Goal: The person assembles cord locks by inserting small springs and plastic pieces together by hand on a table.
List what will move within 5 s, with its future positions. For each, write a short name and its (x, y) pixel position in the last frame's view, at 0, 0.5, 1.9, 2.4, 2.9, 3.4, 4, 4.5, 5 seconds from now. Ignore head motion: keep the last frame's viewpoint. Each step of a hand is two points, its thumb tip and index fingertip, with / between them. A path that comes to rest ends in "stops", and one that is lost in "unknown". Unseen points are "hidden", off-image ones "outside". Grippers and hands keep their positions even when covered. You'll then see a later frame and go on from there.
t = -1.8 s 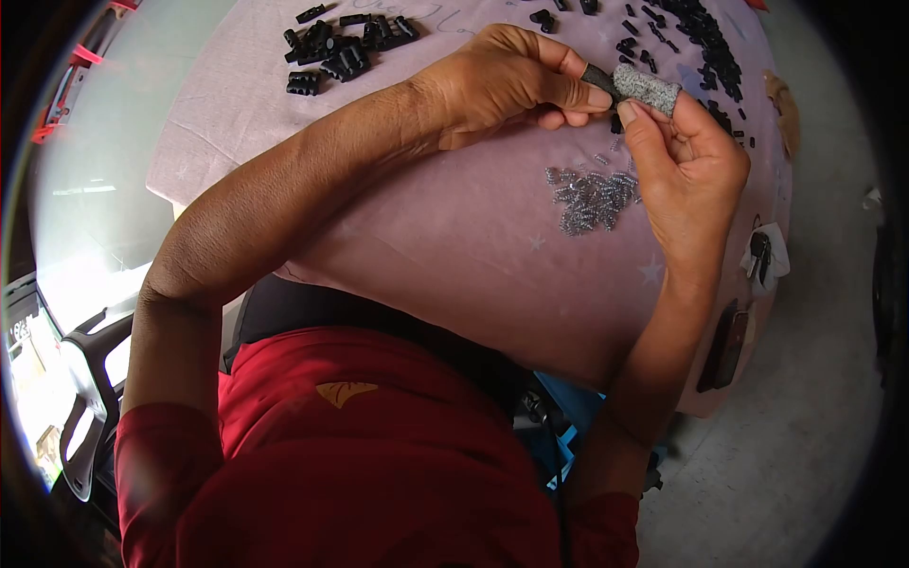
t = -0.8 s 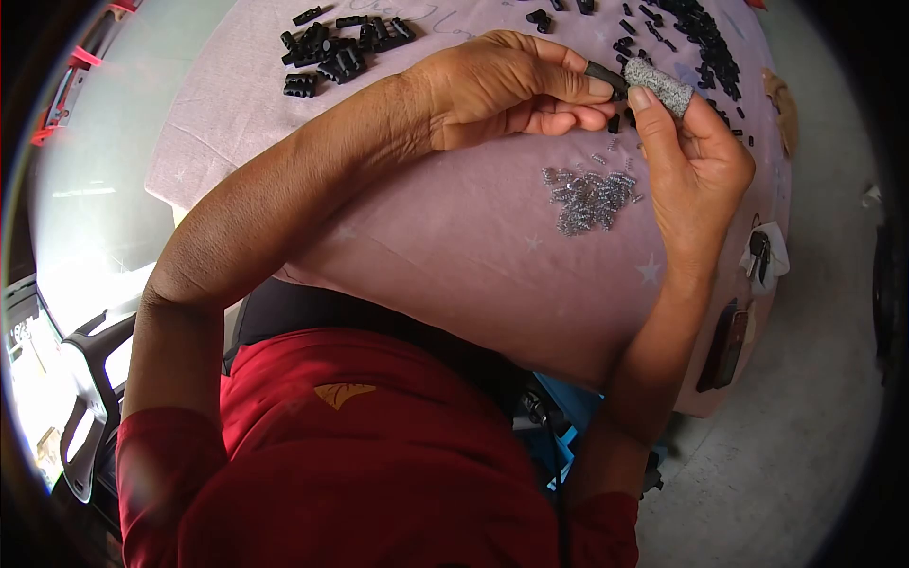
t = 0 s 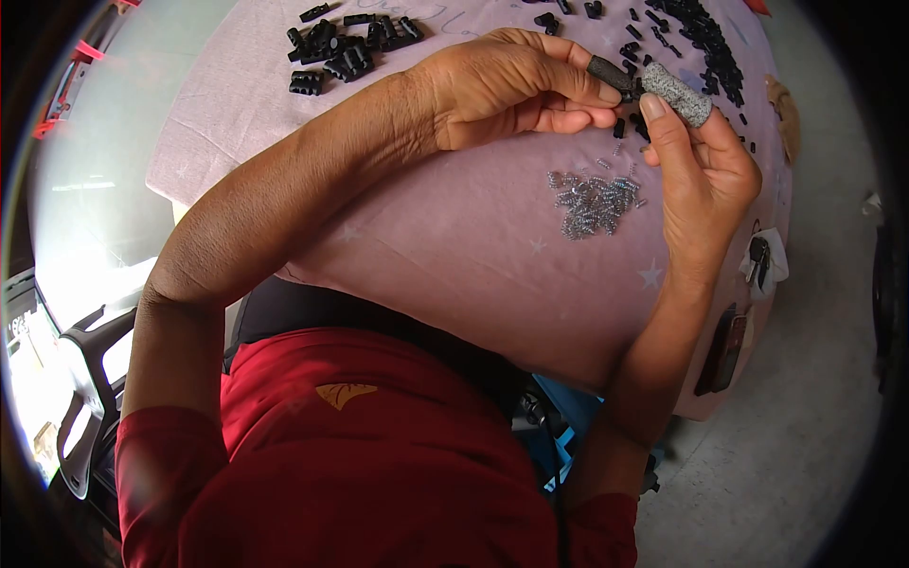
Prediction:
black plastic cord lock: (632, 94) (626, 93) (628, 104) (629, 104) (632, 97) (628, 115) (628, 115) (626, 116) (620, 118)
left hand: (604, 89)/(612, 86) (603, 90)/(604, 85) (611, 97)/(616, 107) (607, 100)/(611, 105) (613, 94)/(621, 105) (617, 99)/(624, 115) (614, 101)/(620, 118) (615, 104)/(629, 124) (608, 104)/(618, 118)
right hand: (649, 105)/(654, 84) (640, 100)/(644, 85) (643, 103)/(648, 88) (643, 103)/(646, 87) (596, 115)/(634, 83) (602, 118)/(630, 84) (603, 114)/(636, 89) (601, 112)/(632, 91) (600, 109)/(628, 89)

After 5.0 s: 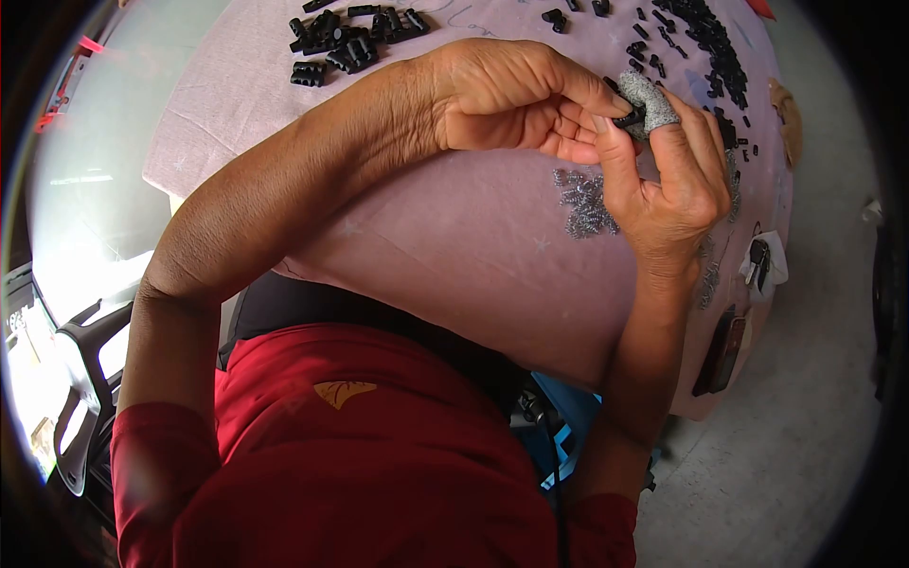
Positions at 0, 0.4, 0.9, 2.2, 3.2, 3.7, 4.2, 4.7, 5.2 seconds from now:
black plastic cord lock: (629, 118) (626, 117) (633, 113) (498, 29) hidden hidden hidden hidden (363, 75)
black plastic cord lock body: (552, 17) (552, 17) (552, 17) (552, 17) (552, 17) (552, 17) (563, 17) (592, 60) (624, 121)
left hand: (618, 103)/(628, 118) (615, 100)/(623, 119) (624, 86)/(634, 117) (604, 170)/(596, 172) (491, 137)/(478, 113) (485, 20)/(496, 0) (566, 31)/(571, 17) (618, 105)/(612, 96) (617, 101)/(618, 121)
right hand: (610, 108)/(638, 90) (605, 107)/(631, 95) (616, 101)/(637, 78) (509, 53)/(545, 71) (635, 155)/(642, 148) (646, 155)/(655, 153) (656, 155)/(661, 154) (656, 139)/(661, 114) (656, 141)/(669, 121)

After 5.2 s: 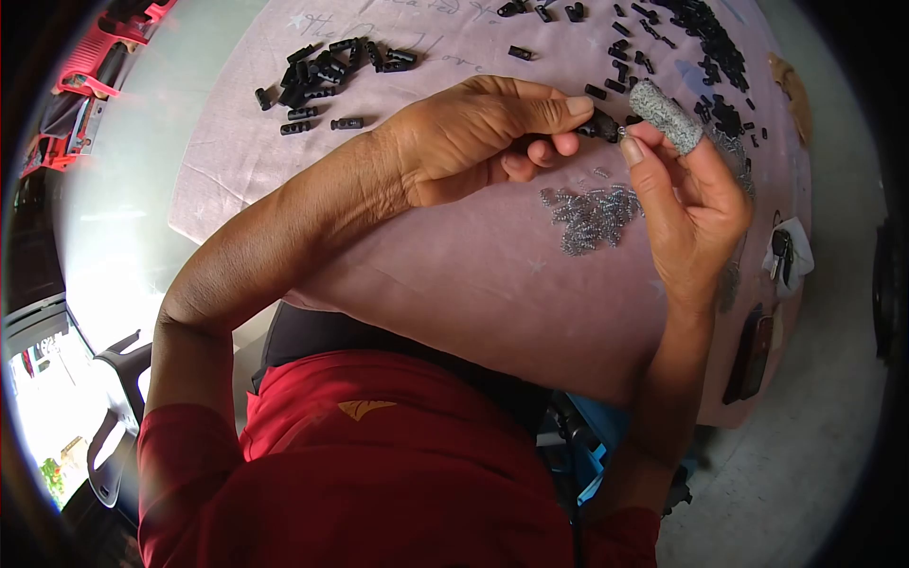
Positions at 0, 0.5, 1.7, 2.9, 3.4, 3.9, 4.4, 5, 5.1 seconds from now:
black plastic cord lock body: (599, 128) (601, 133) (590, 89) (603, 121) (610, 123) (611, 125) (611, 132) stops
small black plastic plunger: hidden hidden hidden hidden (628, 125) (624, 124) (617, 134) stops
left hand: (581, 110)/(588, 129) (578, 125)/(587, 128) (553, 69)/(560, 82) (571, 114)/(577, 106) (581, 122)/(581, 115) (581, 126)/(583, 119) (585, 130)/(592, 131) stops
right hand: (632, 143)/(642, 119) (624, 149)/(633, 131) (663, 138)/(669, 122) (647, 150)/(644, 138) (642, 135)/(639, 112) (635, 144)/(641, 111) (627, 147)/(633, 120) (621, 149)/(624, 129) (624, 148)/(626, 122)

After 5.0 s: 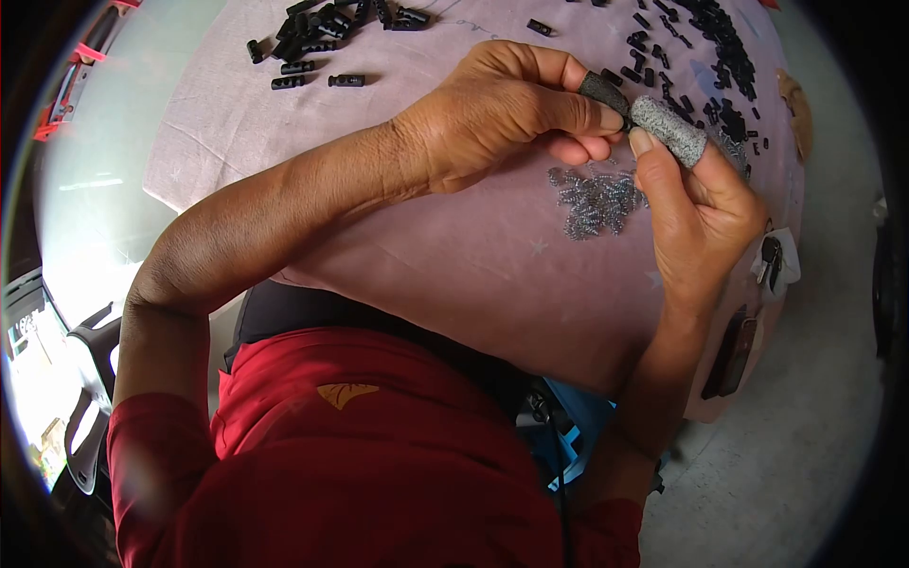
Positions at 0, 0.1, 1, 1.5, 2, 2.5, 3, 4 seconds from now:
black plastic cord lock body: (625, 124) (632, 122) (637, 131) (637, 122) (639, 136) (630, 137) (625, 147) (647, 139)
left hand: (613, 115)/(616, 117) (617, 113)/(620, 116) (615, 131)/(618, 139) (617, 118)/(625, 129) (626, 114)/(633, 133) (622, 122)/(628, 136) (613, 134)/(616, 142) (624, 98)/(615, 125)
right hand: (643, 139)/(649, 120) (647, 138)/(653, 112) (653, 136)/(649, 117) (616, 142)/(645, 99) (611, 145)/(648, 95) (607, 140)/(636, 96) (606, 141)/(628, 107) (626, 137)/(647, 109)

